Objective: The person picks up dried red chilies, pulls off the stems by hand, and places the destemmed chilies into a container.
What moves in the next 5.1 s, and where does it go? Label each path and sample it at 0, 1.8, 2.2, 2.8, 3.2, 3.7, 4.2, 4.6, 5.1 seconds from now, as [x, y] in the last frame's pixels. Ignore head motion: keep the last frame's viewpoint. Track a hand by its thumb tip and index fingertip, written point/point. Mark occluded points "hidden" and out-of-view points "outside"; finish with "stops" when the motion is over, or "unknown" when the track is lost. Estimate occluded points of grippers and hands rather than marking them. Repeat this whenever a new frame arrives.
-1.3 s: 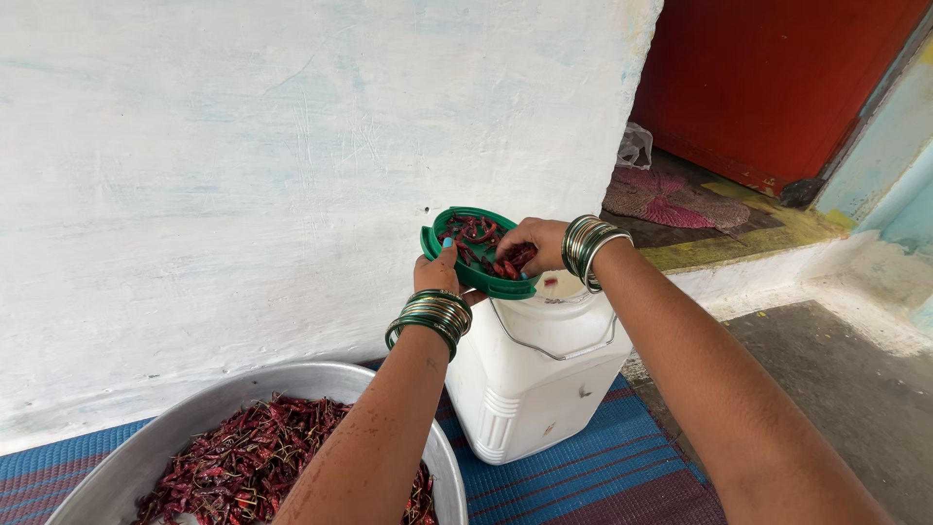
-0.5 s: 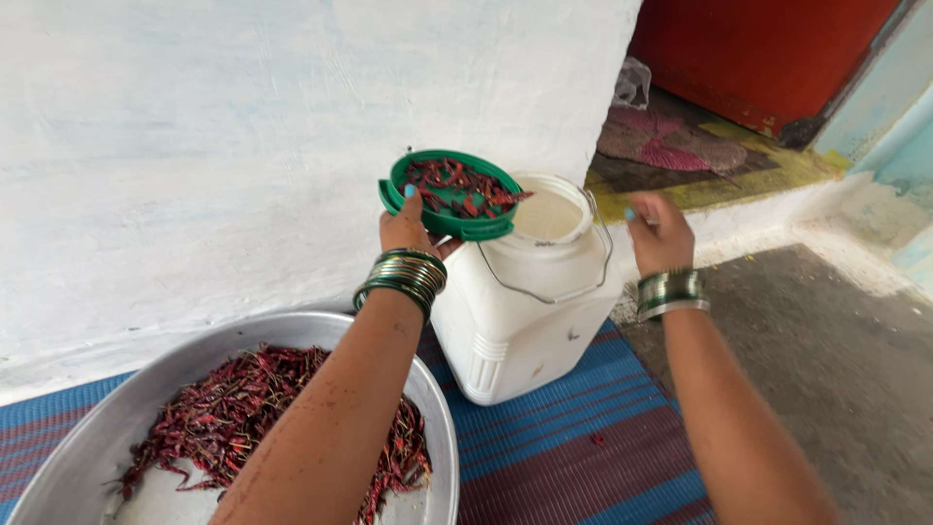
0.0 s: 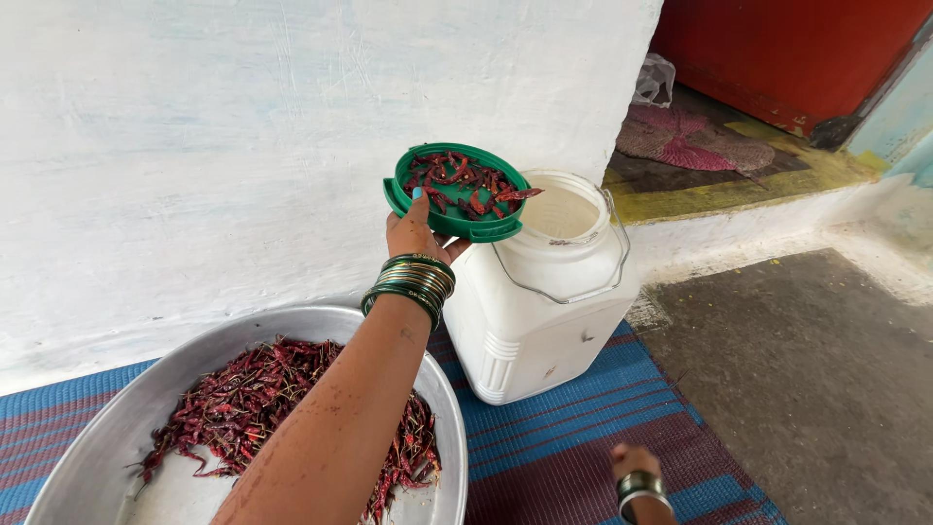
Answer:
green plastic lid: [461, 193] [619, 106] [519, 130] [190, 493] outside outside stops
left hand: [419, 190]/[418, 195] [401, 201]/[372, 126] [218, 364]/[237, 366] [179, 518]/[191, 517] outside [294, 493]/[275, 498] [339, 457]/[345, 465] [258, 489]/[262, 490] outside
right hand: [616, 448]/[612, 439] [655, 137]/[671, 127] [538, 158]/[545, 161] [367, 487]/[357, 465] [363, 523]/[359, 510] [322, 471]/[314, 471] [347, 449]/[340, 441] [322, 478]/[319, 470] [327, 483]/[322, 467]

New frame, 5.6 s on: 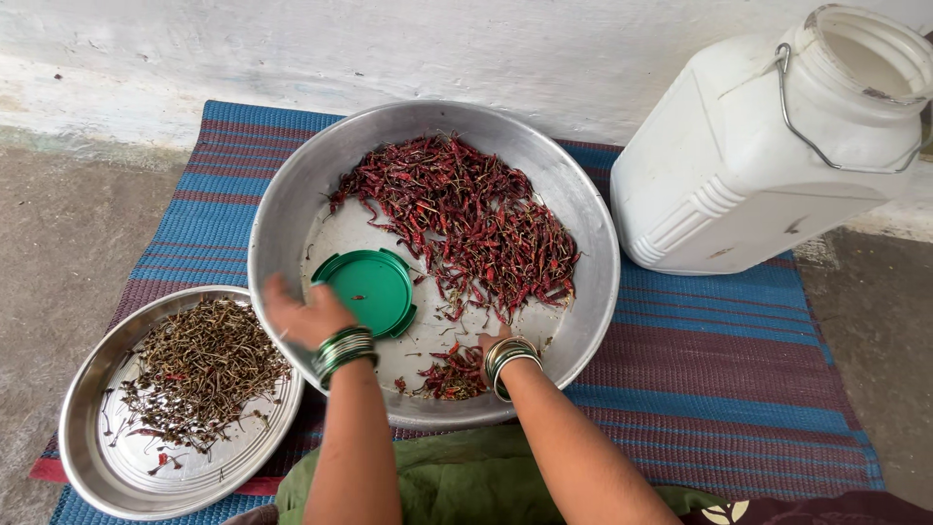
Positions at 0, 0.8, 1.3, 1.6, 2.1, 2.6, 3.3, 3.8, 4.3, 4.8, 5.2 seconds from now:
left hand: [316, 293]/[278, 281] [444, 315]/[437, 302] [462, 313]/[459, 309] [466, 310]/[465, 309] [463, 302]/[466, 305] [458, 302]/[465, 303] [438, 319]/[443, 316] [464, 332]/[465, 330] [473, 338]/[472, 339] [484, 344]/[483, 350] [458, 314]/[461, 320]
right hand: [490, 382]/[484, 342] [490, 319]/[476, 306] [478, 317]/[471, 309] [482, 299]/[477, 299] [481, 299]/[474, 298] [478, 295]/[472, 294] [498, 316]/[494, 315] [496, 352]/[497, 347] [482, 336]/[478, 335] [500, 341]/[490, 338] [495, 316]/[492, 315]

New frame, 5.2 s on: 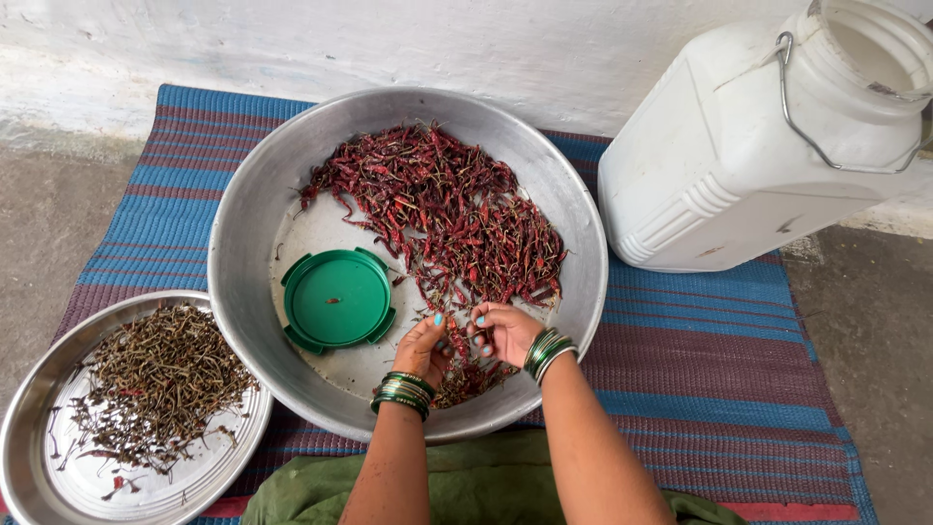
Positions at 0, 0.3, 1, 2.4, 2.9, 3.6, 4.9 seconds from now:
left hand: [441, 318]/[445, 324] [427, 316]/[430, 324] [432, 328]/[435, 331] [258, 299]/[248, 282] [451, 327]/[444, 321] [446, 348]/[446, 340] [419, 326]/[425, 333]
right hand: [480, 320]/[477, 318] [451, 333]/[447, 331] [450, 327]/[444, 327] [441, 366]/[430, 356] [458, 317]/[458, 315] [459, 333]/[464, 337] [438, 323]/[432, 322]

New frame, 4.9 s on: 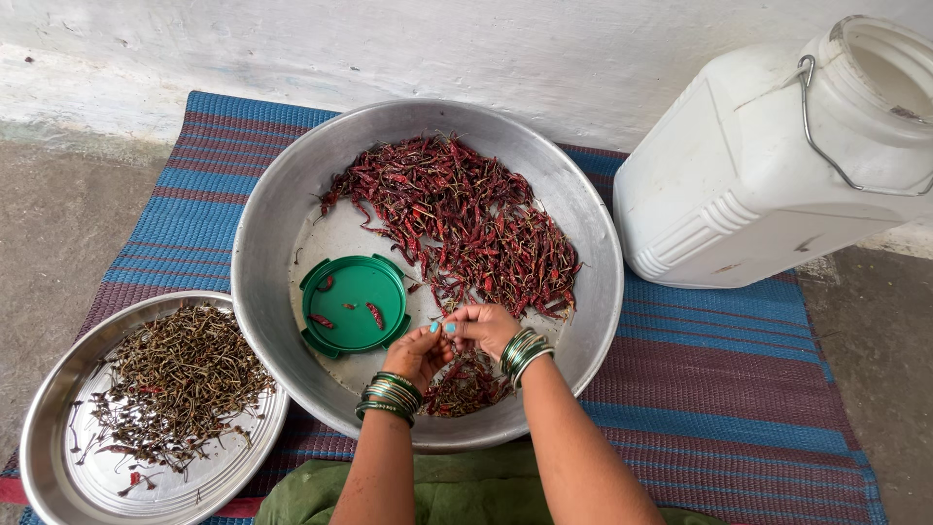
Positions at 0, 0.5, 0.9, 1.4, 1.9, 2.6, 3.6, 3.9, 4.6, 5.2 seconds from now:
left hand: [432, 327]/[439, 334] [196, 312]/[202, 313] [324, 299]/[328, 287] [459, 331]/[458, 325] [453, 343]/[456, 338] [218, 307]/[209, 309] [467, 371]/[452, 352] [448, 358]/[455, 347] [464, 348]/[454, 333] [453, 337]/[448, 336]
right hand: [451, 325]/[445, 323] [457, 371]/[449, 362] [461, 330]/[460, 329] [477, 321]/[473, 319] [468, 329]/[466, 330] [387, 308]/[385, 292] [465, 394]/[462, 356] [486, 369]/[475, 355] [466, 322]/[464, 320] [458, 318]/[462, 308]

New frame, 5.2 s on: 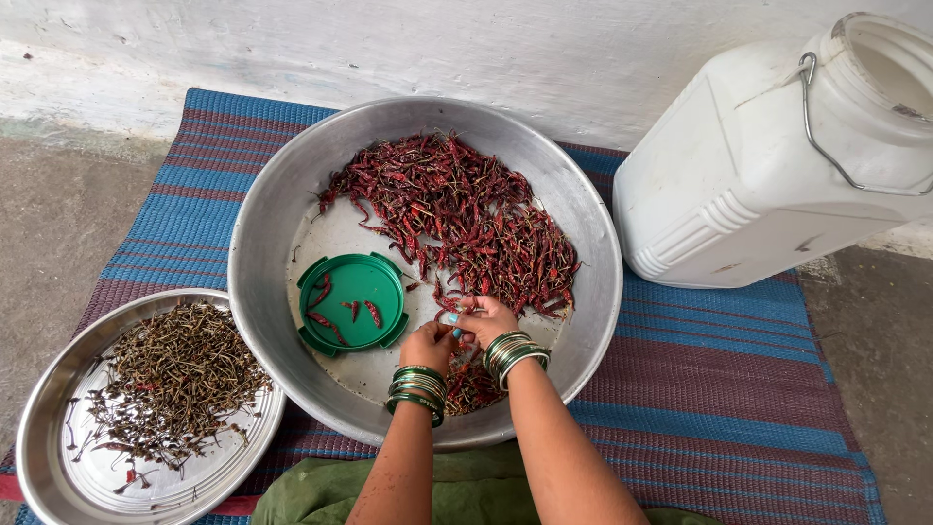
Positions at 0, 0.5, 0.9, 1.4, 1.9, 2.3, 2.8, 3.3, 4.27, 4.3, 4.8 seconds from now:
bunch of chili stems: hidden hidden hidden hidden hidden hidden hidden [445, 330] [448, 309] [449, 308] [451, 296]
left hand: [453, 336]/[448, 335] [460, 335]/[466, 337] [435, 338]/[442, 338] [441, 341]/[442, 348] [448, 344]/[449, 340] [446, 343]/[446, 346] [466, 368]/[466, 369] [440, 309]/[442, 308] [435, 295]/[431, 297] [431, 296]/[427, 298] [448, 283]/[452, 284]
right hand: [458, 316]/[462, 307] [468, 314]/[453, 303] [484, 340]/[491, 341] [476, 341]/[484, 335] [470, 343]/[471, 346] [461, 350]/[457, 343] [482, 366]/[476, 361] [458, 307]/[457, 302] [450, 292]/[444, 288] [448, 291]/[441, 287] [464, 278]/[461, 278]

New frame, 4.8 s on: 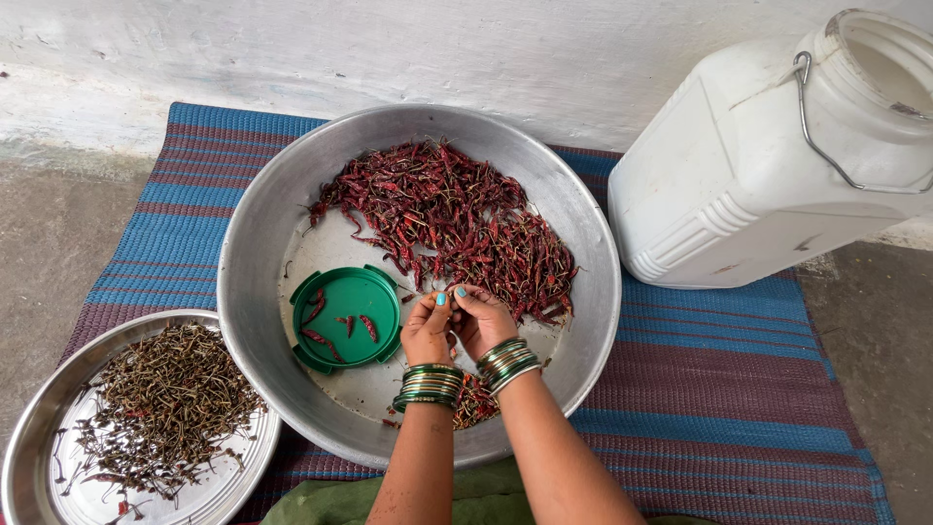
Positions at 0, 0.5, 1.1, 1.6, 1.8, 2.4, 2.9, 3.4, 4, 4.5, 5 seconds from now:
bunch of chili stems: [445, 309] [451, 314] [458, 302] [404, 303] hidden hidden hidden hidden hidden hidden hidden
left hand: [442, 296]/[445, 297] [432, 305]/[446, 303] [451, 285]/[459, 284] [394, 269]/[396, 280] [52, 291]/[76, 285] [449, 351]/[444, 344] [443, 334]/[445, 341] [433, 324]/[435, 330] [418, 347]/[427, 344] [455, 359]/[458, 357] [446, 358]/[448, 355]
right hand: [458, 290]/[455, 290] [460, 287]/[452, 282] [470, 279]/[463, 275] [470, 284]/[464, 280] [471, 332]/[459, 326] [473, 364]/[466, 355] [456, 345]/[453, 339] [451, 332]/[448, 327] [482, 344]/[476, 340] [473, 345]/[470, 342] [457, 354]/[455, 347]

